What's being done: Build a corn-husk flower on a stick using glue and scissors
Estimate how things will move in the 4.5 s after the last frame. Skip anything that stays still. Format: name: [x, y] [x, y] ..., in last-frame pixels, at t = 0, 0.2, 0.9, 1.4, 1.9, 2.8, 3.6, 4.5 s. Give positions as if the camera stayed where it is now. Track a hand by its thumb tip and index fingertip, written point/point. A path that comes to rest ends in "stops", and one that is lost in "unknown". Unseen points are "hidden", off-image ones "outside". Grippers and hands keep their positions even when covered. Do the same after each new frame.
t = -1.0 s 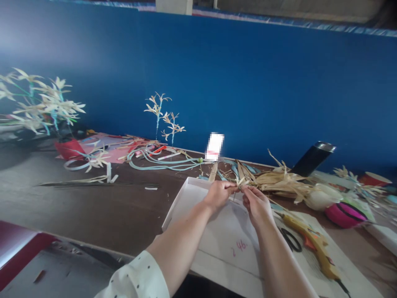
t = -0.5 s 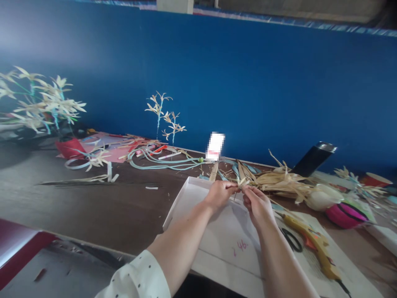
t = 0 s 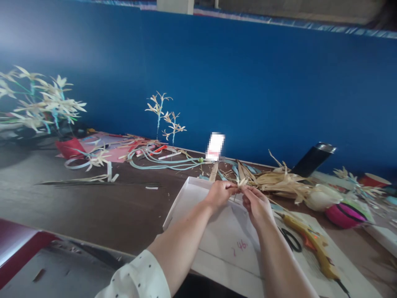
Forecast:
yellow hot glue gun: [312, 240] [312, 240] [312, 240] [318, 237] [302, 225] [270, 211] [267, 210] [267, 210]

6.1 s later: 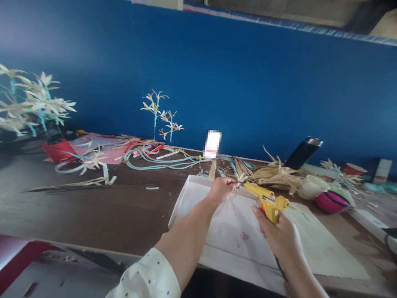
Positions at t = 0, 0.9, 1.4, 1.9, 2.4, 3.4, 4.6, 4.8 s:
yellow hot glue gun: [269, 201] [322, 220] [323, 226] stops
left hand: [238, 184]/[240, 186] [238, 183]/[239, 187] [238, 184]/[239, 187] [236, 181]/[237, 184] [238, 183]/[238, 187] [238, 185]/[238, 191] stops
right hand: [256, 207]/[260, 218] [310, 216]/[315, 220] [313, 208]/[317, 211] [242, 177]/[242, 178] [242, 182]/[239, 183] [241, 184]/[238, 186] stops

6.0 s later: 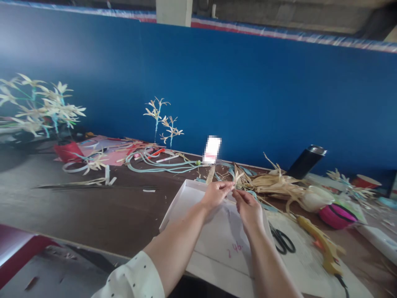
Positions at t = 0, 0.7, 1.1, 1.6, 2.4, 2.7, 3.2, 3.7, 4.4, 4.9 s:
corn-husk flower on a stick: [236, 180] [234, 181] [237, 184] [240, 191] stops
left hand: [234, 186]/[236, 184] [235, 185]/[233, 186] [237, 187]/[236, 188] [239, 190]/[242, 190] [239, 190]/[240, 190] [239, 191]/[239, 192] [239, 192]/[238, 192] [239, 192]/[237, 192] [239, 191]/[236, 191] [236, 188]/[237, 189]
right hand: [234, 191]/[233, 192] [231, 192]/[229, 194] [232, 191]/[229, 192] [236, 192]/[234, 191] [242, 191]/[241, 187] [249, 190]/[244, 190] [244, 190]/[243, 191] [243, 191]/[241, 192] [242, 191]/[240, 192] [245, 191]/[244, 188]

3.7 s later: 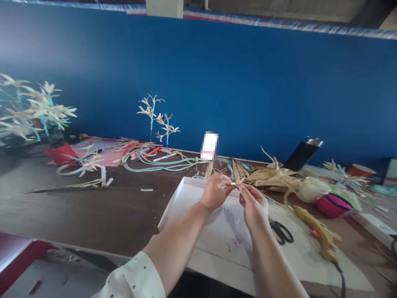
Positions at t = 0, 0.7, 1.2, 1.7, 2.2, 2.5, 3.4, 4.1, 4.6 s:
left hand: [237, 186]/[234, 187] [236, 186]/[234, 186] [234, 183]/[235, 183] [231, 180]/[233, 180] [232, 180]/[235, 179] [233, 181]/[234, 181] [236, 185]/[237, 182] stops

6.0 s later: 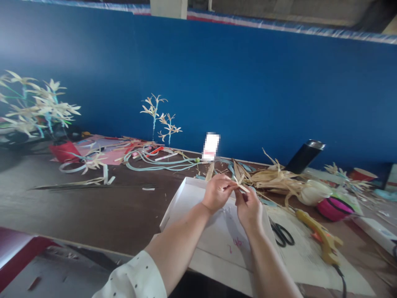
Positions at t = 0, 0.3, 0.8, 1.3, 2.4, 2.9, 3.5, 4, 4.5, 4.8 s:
corn-husk flower on a stick: [239, 185] [239, 185] [223, 173] [223, 172] [224, 172] [228, 176] [232, 179] stops
small corn-husk petal strip: hidden hidden [227, 199] [227, 199] [234, 187] [235, 179] [237, 181] [238, 181] hidden hidden
left hand: [238, 185]/[238, 185] [238, 185]/[238, 185] [223, 176]/[224, 177] [222, 175]/[223, 176] [223, 176]/[224, 176] [228, 179]/[229, 180] [232, 182]/[233, 183] stops
right hand: [236, 188]/[236, 186] [238, 192]/[242, 181] [266, 183]/[268, 189] [237, 199]/[235, 199] [234, 188]/[234, 189] [238, 182]/[238, 184] [241, 182]/[241, 182] stops

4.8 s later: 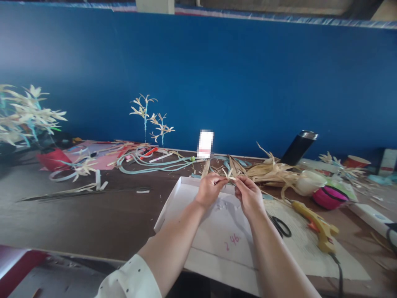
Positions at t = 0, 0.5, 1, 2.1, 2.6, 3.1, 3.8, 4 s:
yellow hot glue gun: [316, 223] [316, 223] [316, 223] hidden hidden [338, 203] [265, 197] [264, 196]

